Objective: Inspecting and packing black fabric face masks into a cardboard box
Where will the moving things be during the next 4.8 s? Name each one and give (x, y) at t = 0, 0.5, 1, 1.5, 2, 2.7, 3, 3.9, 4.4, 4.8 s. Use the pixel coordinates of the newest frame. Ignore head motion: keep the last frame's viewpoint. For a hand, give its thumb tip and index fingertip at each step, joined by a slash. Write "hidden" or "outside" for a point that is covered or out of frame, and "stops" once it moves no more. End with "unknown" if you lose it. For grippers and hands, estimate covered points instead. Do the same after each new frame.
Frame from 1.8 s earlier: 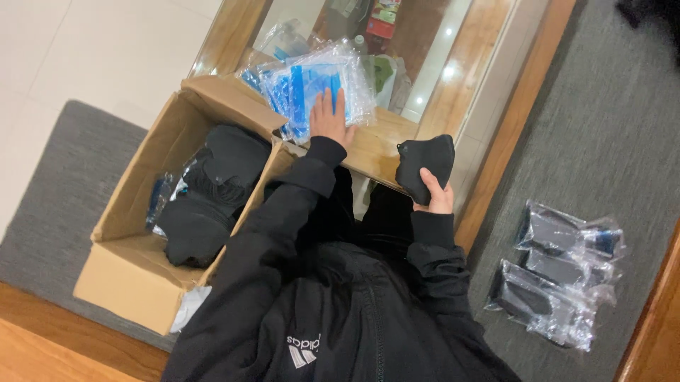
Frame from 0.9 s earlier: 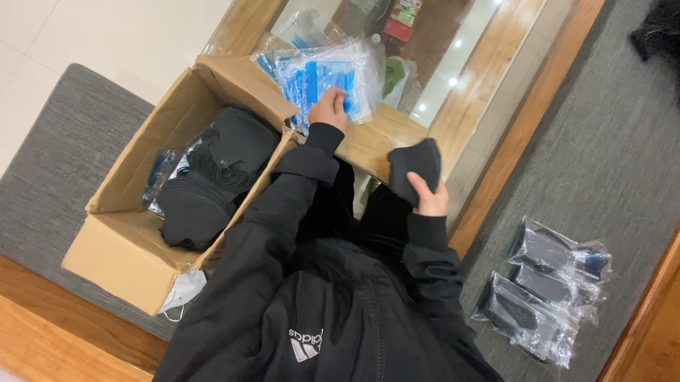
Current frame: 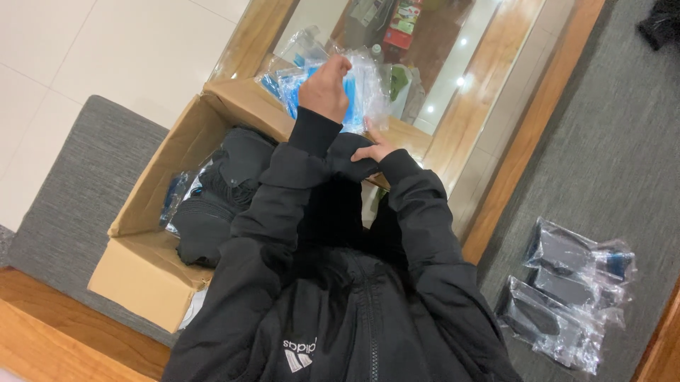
small stack of black masks: (351, 156) (361, 157) (355, 155) (360, 158) (481, 195) (439, 187) (436, 186) (430, 186) (424, 169) (436, 175)
clear plastic bag with blue print: (342, 93) (340, 93) (345, 80) (361, 67) (401, 153) (400, 147) (410, 140) (409, 156) (416, 161) (438, 174)
left hand: (334, 73)/(347, 68) (356, 129)/(362, 98) (350, 78)/(359, 75) (350, 72)/(361, 54) (408, 205)/(410, 175) (407, 174)/(402, 173) (411, 177)/(408, 176) (420, 178)/(411, 157) (428, 183)/(421, 168) (411, 182)/(408, 165)
right hand: (353, 156)/(364, 116) (348, 151)/(366, 114) (355, 155)/(364, 114) (363, 162)/(380, 115) (477, 197)/(501, 187) (435, 190)/(453, 179) (431, 188)/(445, 179) (427, 182)/(437, 175) (446, 181)/(448, 170) (445, 190)/(457, 173)

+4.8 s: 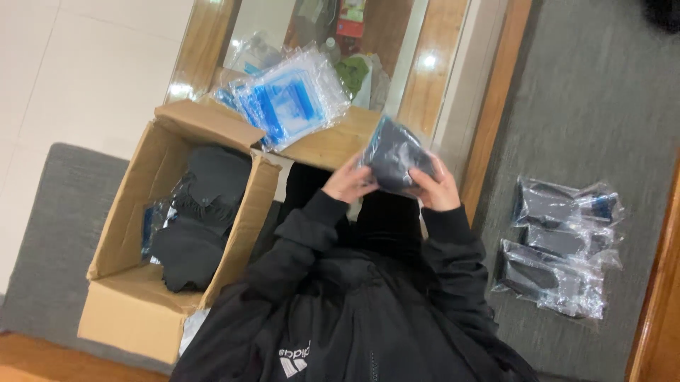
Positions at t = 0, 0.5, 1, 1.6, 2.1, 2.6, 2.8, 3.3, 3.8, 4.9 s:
small stack of black masks: (397, 157) (369, 176) (376, 170) (394, 161) (398, 164) (402, 161) (454, 161) (512, 231) (532, 238) (565, 247)
clear plastic bag with blue print: (397, 155) (371, 174) (386, 163) (394, 157) (397, 161) (399, 157) (456, 160) (523, 236) (549, 243) (580, 249)
left hand: (373, 169)/(370, 152) (371, 171)/(368, 152) (362, 161)/(356, 137) (375, 163)/(374, 142) (376, 162)/(374, 155) (356, 154)/(352, 142) (347, 180)/(347, 173) (349, 205)/(353, 202) (342, 204)/(346, 202) (332, 203)/(336, 200)
right hand: (408, 170)/(417, 151) (400, 167)/(409, 150) (380, 177)/(415, 142) (386, 175)/(411, 141) (390, 178)/(409, 147) (396, 170)/(411, 156) (453, 175)/(470, 174) (509, 232)/(524, 246) (525, 238)/(545, 257) (529, 224)/(541, 197)

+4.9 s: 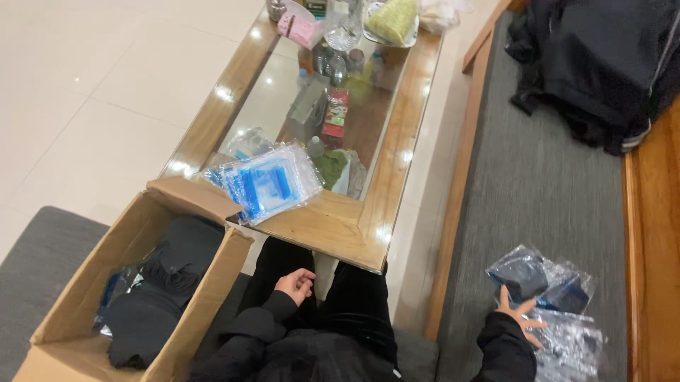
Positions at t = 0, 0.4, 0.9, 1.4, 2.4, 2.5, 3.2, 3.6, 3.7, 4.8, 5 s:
thick stack of black masks: (141, 327) (141, 327) (141, 327) (145, 317) (112, 328) (109, 315) (333, 244) (338, 237) stops
left hand: (310, 280)/(314, 278) (311, 282)/(316, 277) (260, 299)/(260, 285) (137, 322)/(107, 290) (111, 341)/(80, 327) (120, 321)/(74, 324) (338, 253)/(340, 231) (339, 251)/(339, 219) (339, 253)/(341, 218) (338, 261)/(323, 228) (339, 277)/(329, 266)
right hand: (500, 313)/(508, 285) (507, 314)/(514, 285) (357, 242)/(363, 224) (314, 263)/(323, 237) (316, 264)/(326, 238) (317, 263)/(327, 237) (339, 255)/(350, 239) (341, 250)/(356, 231) (341, 250)/(355, 233) (349, 245)/(361, 235) (344, 246)/(360, 231)

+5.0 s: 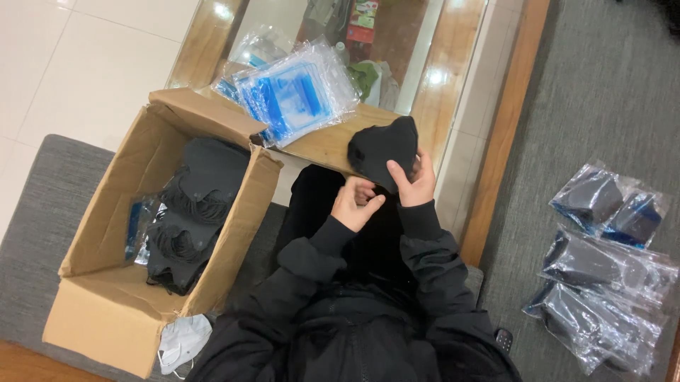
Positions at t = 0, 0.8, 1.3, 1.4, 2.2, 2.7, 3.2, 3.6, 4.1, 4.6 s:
thick stack of black masks: (382, 152) (359, 162) (351, 167) (351, 166) (337, 164) (336, 166) (343, 161) (343, 164) (338, 162) (338, 161)
black fabric mask: hidden hidden (364, 161) (365, 161) (403, 150) stops
left hand: (385, 198)/(371, 187) (376, 176)/(363, 160) (371, 180)/(360, 164) (373, 182)/(361, 165) (349, 180)/(333, 161) (348, 177)/(332, 160) (356, 175)/(344, 155) (356, 178)/(346, 159) (355, 179)/(342, 156) (352, 178)/(339, 159)
right hand: (391, 162)/(410, 144) (378, 179)/(401, 152) (382, 177)/(384, 170) (386, 176)/(387, 169) (419, 157)/(435, 147) (391, 175)/(399, 152) (392, 176)/(399, 152) (389, 177)/(397, 151) (357, 184)/(369, 154) (361, 182)/(374, 153)

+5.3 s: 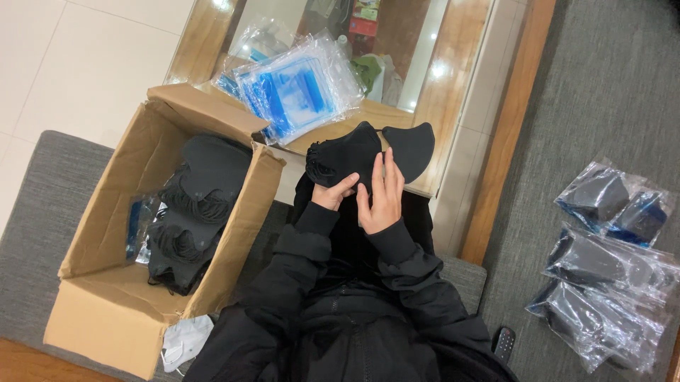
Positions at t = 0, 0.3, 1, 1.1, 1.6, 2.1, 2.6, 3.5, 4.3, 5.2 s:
black fabric mask: hidden hidden hidden hidden (359, 160) (407, 144) (409, 147) stops
left hand: (362, 175)/(350, 156) (363, 175)/(350, 158) (361, 174)/(348, 158) (362, 174)/(348, 156) (360, 177)/(350, 157) (348, 171)/(336, 151) (350, 174)/(338, 153) (348, 172)/(337, 151) (346, 172)/(334, 152) (359, 177)/(347, 158)
right hand: (362, 183)/(378, 155) (360, 184)/(372, 166) (364, 184)/(371, 164) (364, 182)/(371, 166) (376, 179)/(374, 171) (420, 165)/(420, 162) (422, 165)/(430, 156) (409, 167)/(418, 157) (408, 171)/(418, 160) (377, 178)/(381, 155)

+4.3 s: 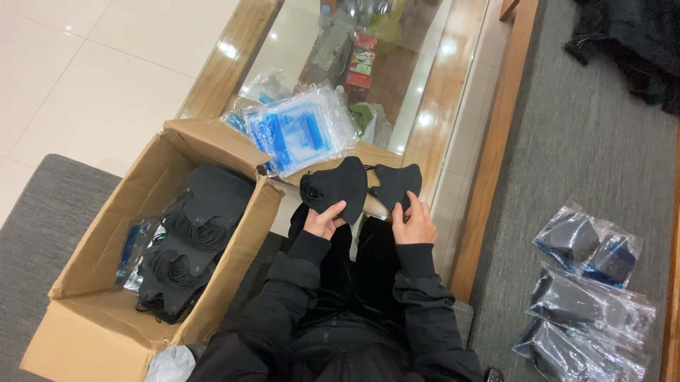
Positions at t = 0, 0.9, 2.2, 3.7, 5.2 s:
black fabric mask: hidden hidden (355, 206) (397, 186) (398, 183)
left hand: (341, 203)/(330, 185) (353, 208)/(342, 190) stops
right hand: (398, 205)/(407, 195) (371, 208)/(375, 187) (379, 210)/(368, 206) (398, 203)/(410, 189) (366, 205)/(375, 186)

